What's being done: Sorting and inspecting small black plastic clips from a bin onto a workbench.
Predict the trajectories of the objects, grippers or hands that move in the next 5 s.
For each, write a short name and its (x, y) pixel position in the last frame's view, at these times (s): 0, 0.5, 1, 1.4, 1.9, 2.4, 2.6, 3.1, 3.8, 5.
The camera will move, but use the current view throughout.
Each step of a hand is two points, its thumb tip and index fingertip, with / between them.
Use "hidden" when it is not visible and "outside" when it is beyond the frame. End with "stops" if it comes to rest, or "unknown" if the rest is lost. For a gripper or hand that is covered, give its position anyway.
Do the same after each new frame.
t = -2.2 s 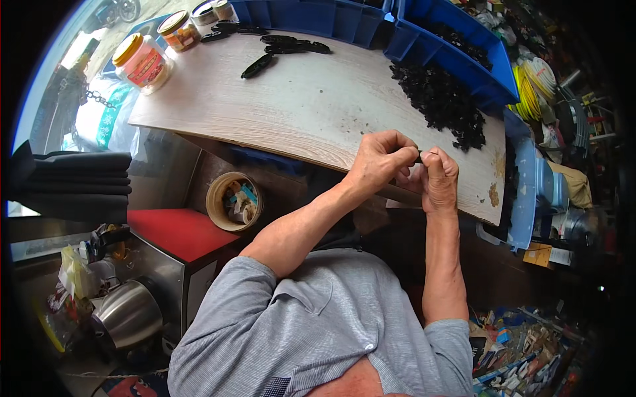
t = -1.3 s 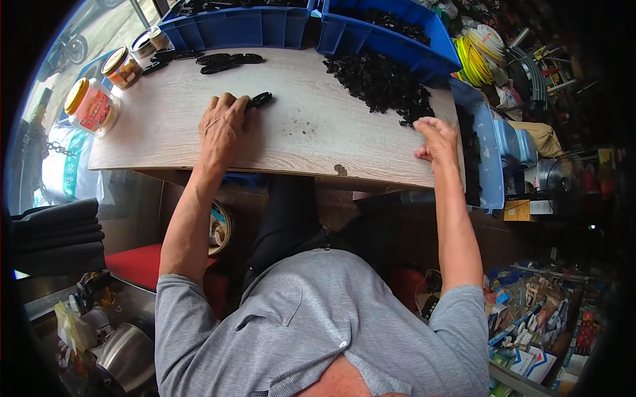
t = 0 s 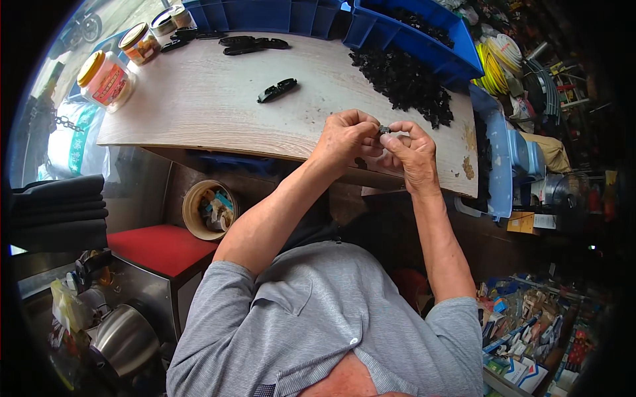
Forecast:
black oblong plastic housing: (277, 90) (282, 88) (360, 133) (358, 134) (366, 138) (420, 129) (490, 124) hidden hidden hidden
black oblong plastic housing: (243, 50) (243, 50) (243, 50) (243, 50) (243, 50) (246, 48) (247, 48) (271, 49) (292, 66) (290, 66)
small black plastic clip: hidden hidden hidden hidden hidden hidden hidden (433, 123) (433, 131) (408, 135)
left hand: (376, 125)/(376, 126) (277, 95)/(268, 77) (365, 139)/(365, 129) (367, 138)/(367, 133) (362, 130)/(364, 134) (255, 63)/(253, 43) (243, 61)/(243, 43) (258, 67)/(263, 51) (277, 71)/(279, 65) (402, 128)/(401, 132)
right hand: (387, 137)/(389, 131) (386, 134)/(387, 131) (386, 130)/(384, 125) (379, 134)/(378, 128) (372, 129)/(376, 145) (435, 127)/(435, 145) (497, 128)/(486, 135) (434, 123)/(435, 127) (438, 132)/(435, 139) (417, 132)/(407, 139)

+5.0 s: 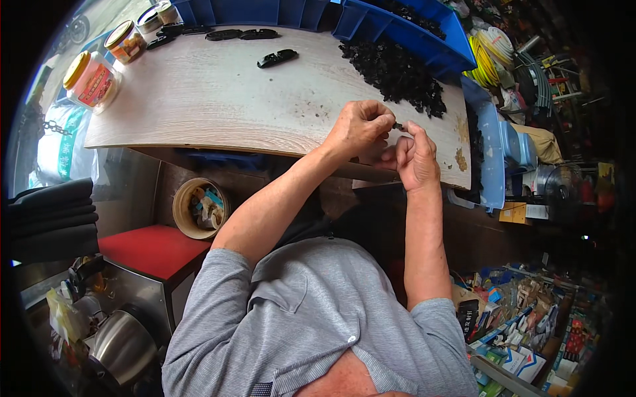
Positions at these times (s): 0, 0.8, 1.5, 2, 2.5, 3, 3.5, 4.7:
black oblong plastic housing: (277, 59) (267, 64) (366, 128) (377, 133) (376, 136) hidden hidden hidden
black oblong plastic housing: (259, 34) (259, 34) (259, 34) (259, 34) (259, 34) (261, 36) (303, 78) (295, 78)
small black plastic clip: (399, 127) (390, 126) (382, 125) hidden hidden hidden hidden hidden
small black plastic clip: hidden hidden hidden hidden hidden hidden (426, 110) (401, 124)
left hand: (393, 120)/(392, 124) (287, 81)/(278, 71) (367, 134)/(366, 123) (374, 126)/(372, 131) (370, 130)/(369, 132) (254, 47)/(259, 33) (295, 90)/(302, 72) (401, 124)/(400, 120)
right hand: (409, 124)/(398, 131) (402, 126)/(399, 127) (390, 128)/(391, 124) (386, 131)/(385, 126) (382, 130)/(382, 146) (486, 119)/(475, 126) (428, 110)/(428, 113) (408, 129)/(406, 131)

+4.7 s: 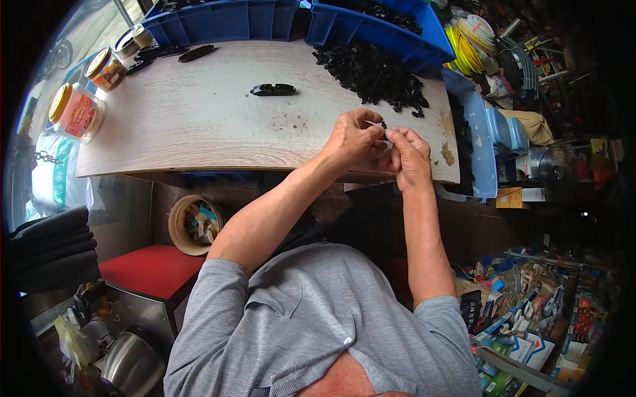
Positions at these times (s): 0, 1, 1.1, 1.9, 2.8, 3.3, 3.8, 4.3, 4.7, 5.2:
black oblong plastic housing: (273, 90) (281, 88) (279, 88) (350, 131) (393, 131) hidden hidden hidden hidden hidden
black oblong plastic housing: (197, 53) (197, 53) (197, 53) (197, 53) (185, 55) (204, 47) (217, 54) (260, 70) (250, 79) (250, 79)
small black plastic clip: (384, 126) (374, 135) (372, 132) (364, 126) hidden hidden hidden hidden hidden hidden
small black plastic clip: hidden hidden hidden hidden (417, 114) (417, 114) (419, 112) (414, 126) (372, 127) (363, 127)
left hand: (383, 126)/(382, 121) (277, 94)/(270, 78) (275, 96)/(271, 84) (363, 132)/(359, 131) (225, 63)/(219, 47) (200, 57)/(199, 40) (212, 60)/(209, 52) (272, 97)/(269, 75) (371, 128)/(367, 118) (357, 118)/(357, 121)
right hand: (390, 130)/(389, 132) (383, 132)/(380, 133) (382, 130)/(380, 131) (373, 128)/(372, 124) (409, 127)/(408, 143) (435, 117)/(436, 117) (418, 116)/(419, 118) (414, 126)/(414, 128) (376, 131)/(375, 132) (368, 130)/(368, 127)

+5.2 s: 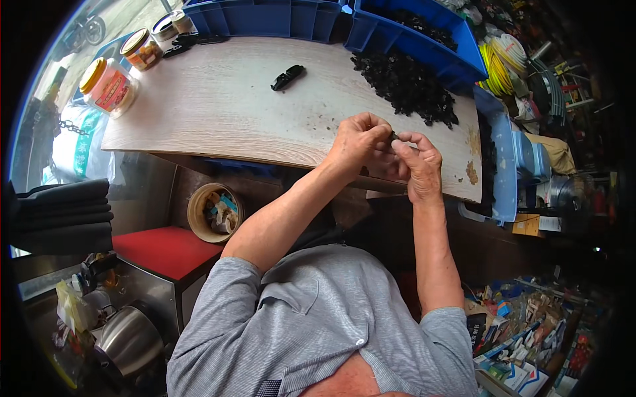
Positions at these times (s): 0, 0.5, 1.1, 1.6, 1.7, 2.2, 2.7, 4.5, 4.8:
black oblong plastic housing: (288, 77) (289, 76) (380, 146) (385, 146) (388, 144) (391, 152) (476, 130) hidden hidden
black oblong plastic housing: hidden hidden hidden hidden hidden hidden hidden (252, 59) (301, 76)
black oblong plastic housing: hidden hidden hidden hidden hidden hidden hidden (228, 58) (269, 81)
black oblong plastic housing: hidden hidden hidden hidden hidden hidden hidden (218, 53) (254, 68)
black oblong plastic housing: hidden hidden hidden hidden hidden hidden hidden (221, 68) (248, 78)
left hand: (388, 128)/(388, 131) (285, 83)/(278, 68) (384, 154)/(386, 144) (382, 141)/(382, 143) (382, 138)/(381, 141) (383, 147)/(386, 149) (376, 144)/(380, 140) (238, 64)/(223, 44) (230, 50)/(222, 35)
right hand: (398, 140)/(397, 137) (405, 142)/(404, 141) (402, 142)/(401, 139) (395, 143)/(395, 138) (399, 137)/(398, 141) (401, 145)/(404, 165) (491, 137)/(481, 146) (462, 150)/(457, 156) (459, 149)/(454, 156)

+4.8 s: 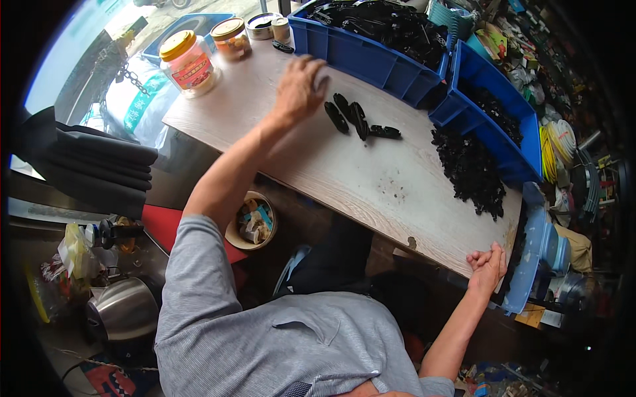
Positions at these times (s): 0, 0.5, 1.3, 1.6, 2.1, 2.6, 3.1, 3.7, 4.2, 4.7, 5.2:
black oblong plastic housing: (283, 47) (284, 48) (400, 191) (420, 188) (415, 184) (415, 184) (415, 184) (446, 224) (451, 233) (448, 230) (496, 232)
black oblong plastic housing: (384, 132) (384, 132) (384, 132) (384, 132) (384, 132) (384, 132) (384, 132) (384, 132) (384, 132) (384, 132) (398, 144)
small black plastic clip: hidden hidden hidden (493, 217) (475, 225) (453, 223) (449, 224) (458, 225) hidden hidden hidden
left hand: (328, 79)/(324, 59) (288, 53)/(287, 47) (393, 186)/(397, 181) (417, 176)/(420, 167) (457, 222)/(450, 214) (451, 216)/(451, 220) (445, 214)/(444, 209) (437, 226)/(442, 216) (450, 228)/(447, 225) (444, 219)/(441, 222) (411, 158)/(415, 141)
right hand: (497, 242)/(491, 247) (496, 244)/(491, 247) (499, 221)/(497, 223) (493, 219)/(492, 219) (476, 230)/(475, 230) (453, 231)/(457, 224) (455, 230)/(456, 226) (464, 233)/(464, 227) (455, 233)/(458, 227) (455, 227)/(449, 244) (504, 238)/(492, 248)

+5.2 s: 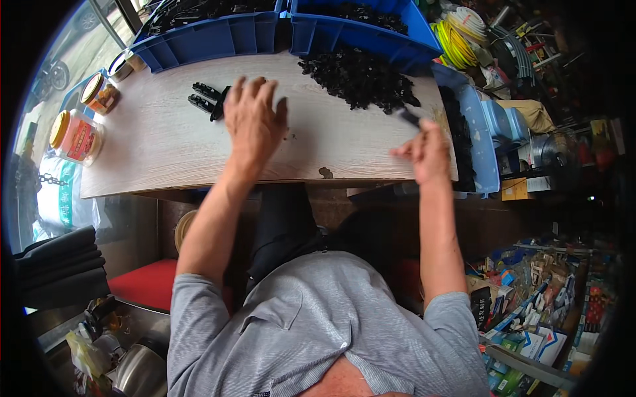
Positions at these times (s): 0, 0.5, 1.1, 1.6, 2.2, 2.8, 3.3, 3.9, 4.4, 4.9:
black oblong plastic housing: (268, 93) (286, 97) (276, 101) (276, 101) (276, 101) (305, 113) (352, 139) (357, 142) (352, 143) (440, 113)
black oblong plastic housing: (220, 103) (220, 103) (220, 103) (220, 103) (220, 103) (220, 103) (220, 103) (220, 103) (220, 103) (229, 90)
small black plastic clip: hidden (407, 109) (405, 115) (384, 127) (377, 133) (372, 130) (364, 135) hidden hidden hidden
left hand: (280, 98)/(275, 81) (282, 109)/(287, 96) (338, 136)/(338, 127) (378, 122)/(382, 122) (327, 111)/(316, 102) (293, 128)/(293, 114) (354, 144)/(352, 136) (352, 136)/(352, 136) (344, 137)/(346, 140) (240, 105)/(234, 90)
right hand: (425, 120)/(420, 137) (410, 110)/(413, 114) (413, 116)/(413, 123) (396, 127)/(390, 132) (388, 132)/(387, 133) (383, 129)/(382, 128) (374, 133)/(373, 129) (366, 136)/(367, 131) (360, 135)/(366, 152) (450, 120)/(440, 129)

